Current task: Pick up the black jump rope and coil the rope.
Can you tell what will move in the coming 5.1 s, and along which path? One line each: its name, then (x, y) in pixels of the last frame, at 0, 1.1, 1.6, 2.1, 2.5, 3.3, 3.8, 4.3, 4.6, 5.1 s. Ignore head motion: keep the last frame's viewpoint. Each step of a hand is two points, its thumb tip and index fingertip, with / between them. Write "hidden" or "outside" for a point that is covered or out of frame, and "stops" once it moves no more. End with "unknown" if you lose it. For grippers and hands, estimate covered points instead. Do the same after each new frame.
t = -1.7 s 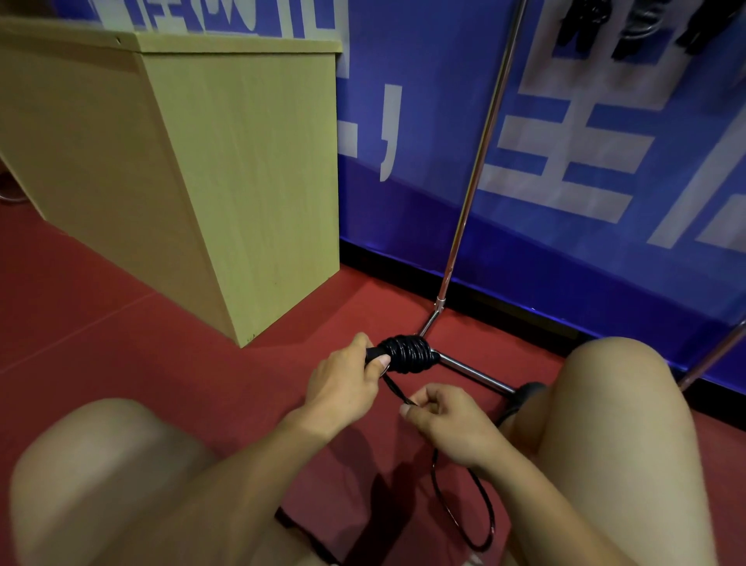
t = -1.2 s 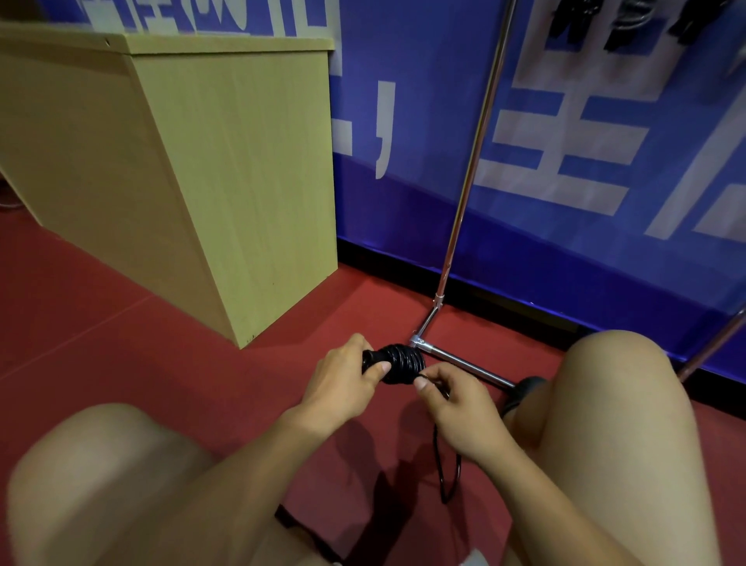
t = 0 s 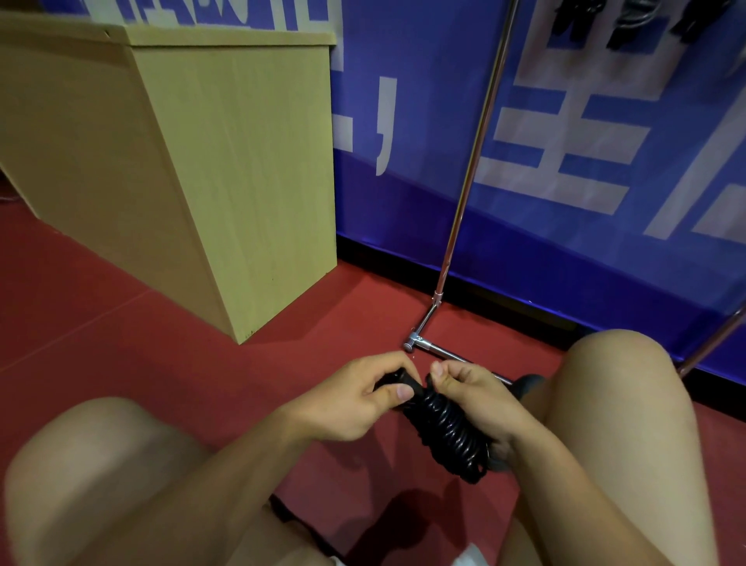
black jump rope: (443, 427) (390, 359) (394, 362) (394, 379) (393, 381) (396, 382) (394, 389) (403, 392) (404, 396) (392, 405)
left hand: (410, 385)/(417, 391) (421, 363)/(409, 360) (428, 380)/(415, 370) (412, 361)/(395, 357) (390, 343)/(398, 344) (419, 362)/(420, 360) (424, 364)/(415, 363) (410, 357)/(419, 362) (399, 339)/(432, 373) (417, 337)/(430, 369)
right hand: (426, 367)/(422, 391) (413, 362)/(404, 367) (421, 367)/(409, 366) (420, 363)/(411, 368) (413, 364)/(409, 375) (436, 349)/(435, 372) (439, 351)/(431, 360) (436, 348)/(430, 355) (429, 354)/(428, 362) (421, 359)/(411, 370)

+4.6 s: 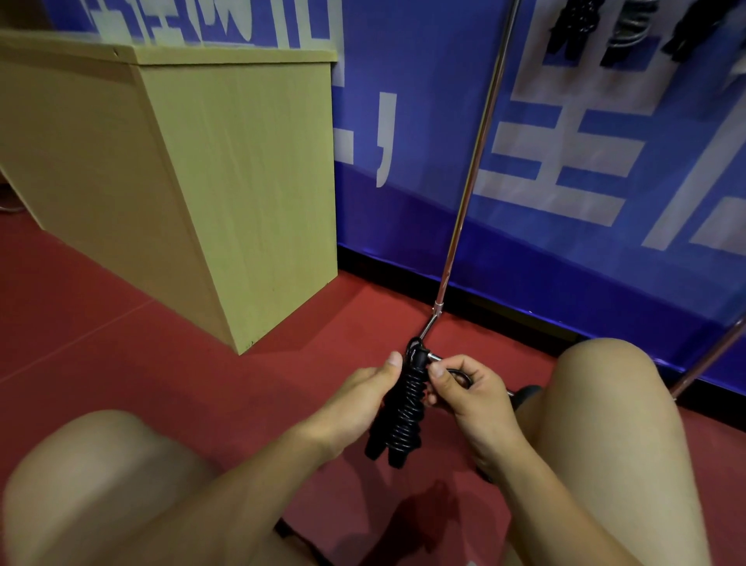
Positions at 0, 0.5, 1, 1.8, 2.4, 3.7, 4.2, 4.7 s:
black jump rope: (403, 408) (391, 418) (387, 416) (388, 431) (381, 431) (384, 438) (389, 427) (404, 397)
left hand: (398, 351)/(432, 385) (416, 349)/(429, 382) (410, 358)/(414, 381) (417, 381)/(426, 393) (414, 379)/(421, 404) (419, 393)/(424, 413) (429, 400)/(421, 407) (431, 398)/(398, 404)
right hand: (428, 367)/(427, 374) (420, 371)/(410, 383) (426, 366)/(429, 362) (430, 370)/(420, 364) (432, 373)/(409, 359) (427, 379)/(419, 375) (427, 374)/(432, 388) (423, 365)/(414, 389)

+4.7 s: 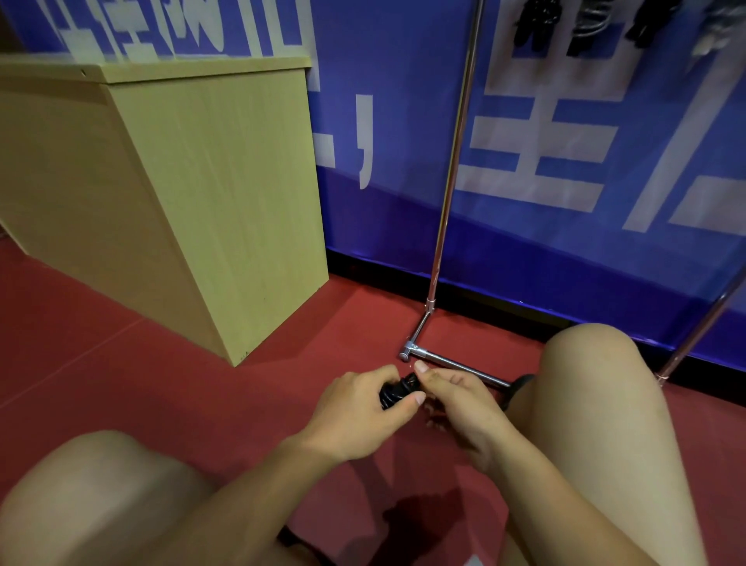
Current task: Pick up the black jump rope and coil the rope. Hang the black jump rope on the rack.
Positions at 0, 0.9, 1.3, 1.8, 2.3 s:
black jump rope: (394, 397) (461, 231) (531, 55) outside outside
left hand: (420, 396)/(389, 404) (488, 172)/(487, 197) outside/(553, 10) outside outside
right hand: (411, 364)/(404, 388) (514, 146)/(507, 152) outside outside outside

